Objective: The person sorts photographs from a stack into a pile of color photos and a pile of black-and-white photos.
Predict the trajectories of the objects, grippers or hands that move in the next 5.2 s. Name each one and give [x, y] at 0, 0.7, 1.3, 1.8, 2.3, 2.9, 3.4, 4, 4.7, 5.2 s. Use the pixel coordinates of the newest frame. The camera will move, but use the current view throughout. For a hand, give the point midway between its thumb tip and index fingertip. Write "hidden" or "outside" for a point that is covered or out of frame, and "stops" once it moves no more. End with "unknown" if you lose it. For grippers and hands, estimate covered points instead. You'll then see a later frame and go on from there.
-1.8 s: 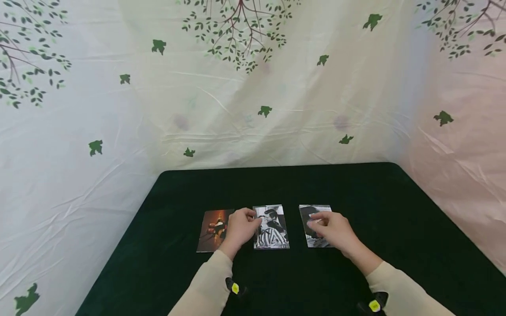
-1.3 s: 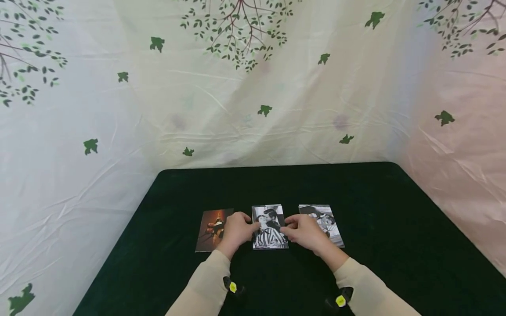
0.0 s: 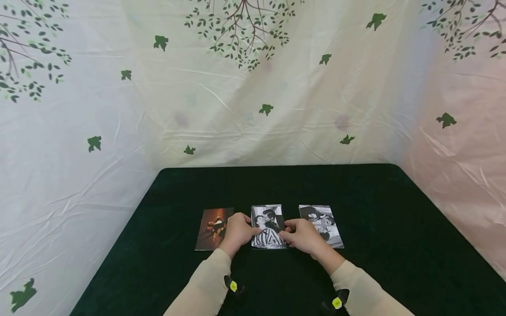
black-and-white photo of couple with striped shirt: [269, 226] [268, 226] [270, 223] [272, 218] [277, 210] [278, 208] [282, 208] [304, 206] [319, 213] [320, 222]
left hand: [256, 226] [254, 223] [256, 216] [258, 211] [261, 206] [263, 204] [267, 204] [288, 202] [304, 208] [306, 218]
right hand: [283, 228] [283, 228] [284, 226] [289, 216] [293, 208] [294, 207] [298, 205] [321, 205] [335, 210] [335, 219]

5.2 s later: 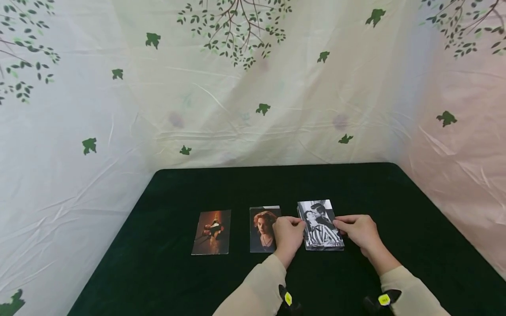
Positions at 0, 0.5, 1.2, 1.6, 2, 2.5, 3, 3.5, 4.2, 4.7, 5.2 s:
left hand: [304, 220] [305, 222] [304, 226] [304, 226] [304, 226] [305, 228] [307, 220] [270, 212] [250, 219] [250, 222] [253, 226]
right hand: [334, 221] [335, 224] [334, 226] [334, 226] [334, 226] [335, 226] [336, 224] [335, 216] [284, 221] [281, 228] [279, 230]

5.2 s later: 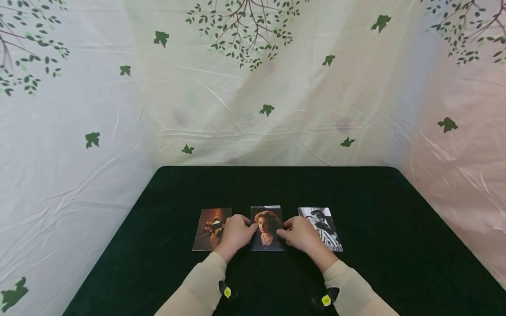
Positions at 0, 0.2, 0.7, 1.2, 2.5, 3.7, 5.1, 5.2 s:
color portrait photo of red-haired woman: [268, 229] [268, 229] [269, 228] [269, 228] [269, 227] [269, 223] [254, 214] [247, 217]
left hand: [256, 224] [256, 225] [257, 226] [256, 227] [255, 225] [254, 218] [240, 207] [232, 208]
right hand: [281, 229] [280, 229] [282, 230] [282, 230] [283, 229] [287, 216] [273, 213] [266, 216]

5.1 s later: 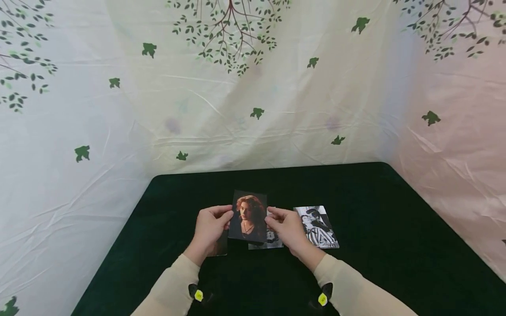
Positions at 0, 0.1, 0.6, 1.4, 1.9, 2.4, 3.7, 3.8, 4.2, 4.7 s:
color portrait photo of red-haired woman: [248, 216] [241, 219] [216, 230] [209, 235] stops
black-and-white photo of two faces with hats: [270, 237] [270, 237] [270, 237] [270, 237] [270, 237] [270, 237] [270, 237] [270, 237] [270, 237] [265, 225]
left hand: [234, 209] [226, 211] [202, 224] [196, 233] [197, 235] [196, 234] [255, 233] [256, 234] stops
right hand: [267, 214] [260, 217] [233, 230] [225, 236] [225, 235] [225, 233] [276, 229] stops

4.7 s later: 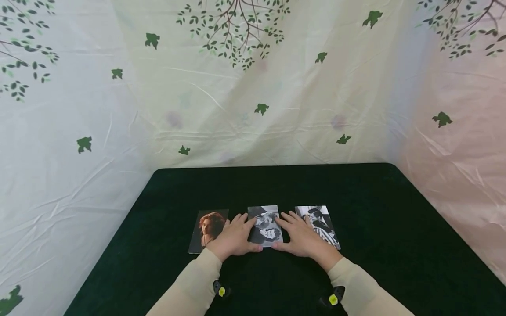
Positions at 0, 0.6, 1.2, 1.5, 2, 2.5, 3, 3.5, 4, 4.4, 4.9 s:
black-and-white photo of two faces with hats: [265, 226] [265, 225] [264, 224] [265, 224] [265, 219] [271, 215] [274, 212] [292, 208] [312, 213] [318, 220] [317, 225]
left hand: [260, 233] [261, 232] [257, 218] [254, 215] [253, 209] [256, 208] [259, 205] [277, 201] [297, 207] [303, 214] [303, 219]

